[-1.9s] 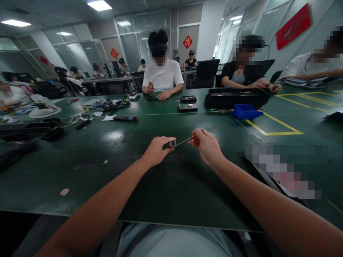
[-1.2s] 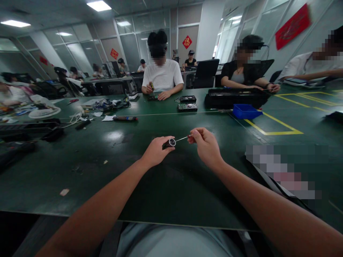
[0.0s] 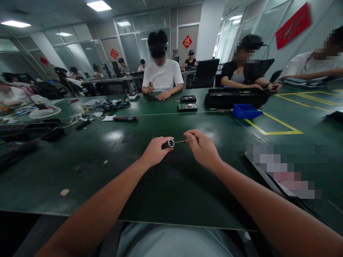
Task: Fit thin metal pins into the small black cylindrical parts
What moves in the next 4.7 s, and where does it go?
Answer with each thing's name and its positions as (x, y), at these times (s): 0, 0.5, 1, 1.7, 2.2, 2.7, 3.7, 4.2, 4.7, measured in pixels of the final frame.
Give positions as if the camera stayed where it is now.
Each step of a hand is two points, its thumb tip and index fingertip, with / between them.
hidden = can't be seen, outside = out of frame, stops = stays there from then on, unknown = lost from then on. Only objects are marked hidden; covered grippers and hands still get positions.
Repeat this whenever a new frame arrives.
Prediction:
right hand: (188, 135)/(184, 137) (188, 134)/(187, 135) (194, 128)/(192, 135) (187, 133)/(190, 141) (190, 134)/(186, 135) (189, 131)/(187, 135) (189, 134)/(189, 132) (190, 134)/(186, 135) (195, 127)/(193, 133)

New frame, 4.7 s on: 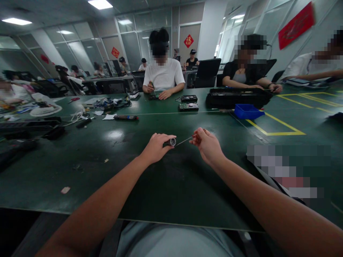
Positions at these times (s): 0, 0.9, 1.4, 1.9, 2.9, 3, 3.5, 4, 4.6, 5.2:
small silver ring cap: (173, 142) (173, 144) (173, 143) (173, 144) (173, 144) (172, 144) (172, 144) (172, 145) (173, 146) (178, 154)
left hand: (173, 147)/(177, 138) (174, 150)/(176, 141) (173, 149)/(176, 140) (173, 149)/(177, 140) (173, 150)/(176, 141) (173, 150)/(176, 141) (173, 149)/(175, 141) (171, 148)/(176, 140) (171, 151)/(175, 143) (170, 140)/(172, 133)
right hand: (198, 127)/(195, 133) (187, 134)/(190, 139) (191, 134)/(189, 134) (198, 128)/(195, 133) (187, 137)/(185, 138) (187, 136)/(185, 140) (191, 135)/(186, 135) (197, 127)/(195, 133) (192, 132)/(189, 136) (195, 130)/(193, 135)

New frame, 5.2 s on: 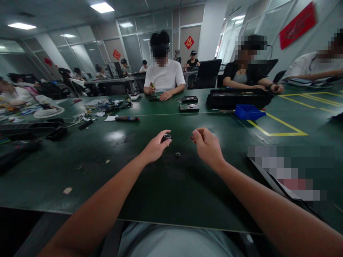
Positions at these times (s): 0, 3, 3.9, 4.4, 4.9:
black cylindrical tool body: (166, 137) hidden (38, 149) (133, 132) (176, 152)

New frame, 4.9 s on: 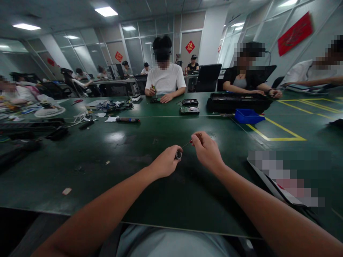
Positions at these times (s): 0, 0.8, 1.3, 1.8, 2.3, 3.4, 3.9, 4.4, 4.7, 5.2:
black cylindrical tool body: (177, 154) (168, 148) (168, 148) (167, 149) (167, 149) (168, 147) (169, 150) (170, 150) (171, 151) (163, 138)
small silver ring cap: (179, 154) (173, 147) (173, 147) (172, 147) (172, 147) (173, 146) (174, 149) (174, 150) (176, 152) (178, 152)
left hand: (179, 160)/(183, 152) (174, 152)/(176, 143) (175, 153)/(176, 143) (174, 153)/(175, 143) (174, 152)/(175, 143) (174, 151)/(177, 143) (174, 155)/(177, 147) (175, 155)/(177, 146) (175, 157)/(178, 147) (170, 138)/(169, 139)
right hand: (192, 135)/(191, 140) (191, 137)/(188, 139) (186, 140)/(189, 145) (187, 140)/(185, 141) (189, 139)/(186, 135) (196, 132)/(192, 138) (193, 135)/(190, 139) (190, 139)/(187, 141) (189, 139)/(187, 142) (195, 134)/(193, 138)

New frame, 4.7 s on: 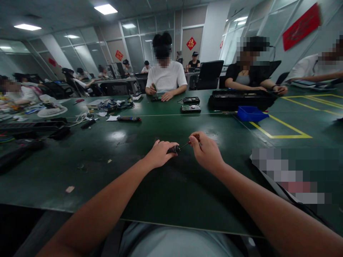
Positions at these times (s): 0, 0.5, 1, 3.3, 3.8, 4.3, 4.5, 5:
black cylindrical tool body: (173, 149) (165, 136) hidden hidden hidden (53, 141) (91, 129) (136, 142)
thin metal pin tool with red handle: (187, 144) (192, 139) (192, 139) (190, 141) (190, 141) (190, 141) (191, 140) (192, 139)
left hand: (176, 155)/(179, 146) (171, 137)/(170, 137) (182, 153)/(180, 150) unknown
right hand: (191, 137)/(189, 140) (197, 132)/(195, 136) (199, 131)/(196, 135) (196, 133)/(194, 137) (196, 133)/(194, 137) (196, 133)/(194, 136) (197, 132)/(195, 136) (199, 131)/(197, 134)

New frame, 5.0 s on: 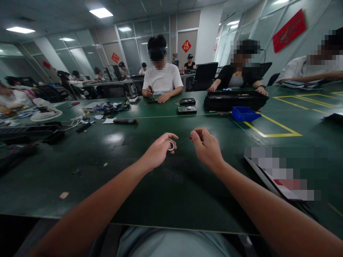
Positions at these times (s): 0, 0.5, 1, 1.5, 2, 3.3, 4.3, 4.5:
black cylindrical tool body: (131, 144) (172, 154) (168, 149) stops
thin metal pin tool with red handle: (186, 140) (187, 144) (183, 141) (180, 144) (179, 144) (183, 143) (181, 143) (181, 143)
small silver ring cap: (171, 146) (175, 154) (172, 148) stops
left hand: (171, 145)/(178, 140) (175, 158)/(179, 153) (174, 152)/(176, 144) stops
right hand: (192, 132)/(191, 136) (187, 135)/(190, 143) (189, 135)/(187, 137) (182, 140)/(191, 146) (184, 145)/(180, 143) (192, 131)/(190, 137) (184, 138)/(188, 144) (185, 140)/(183, 139)

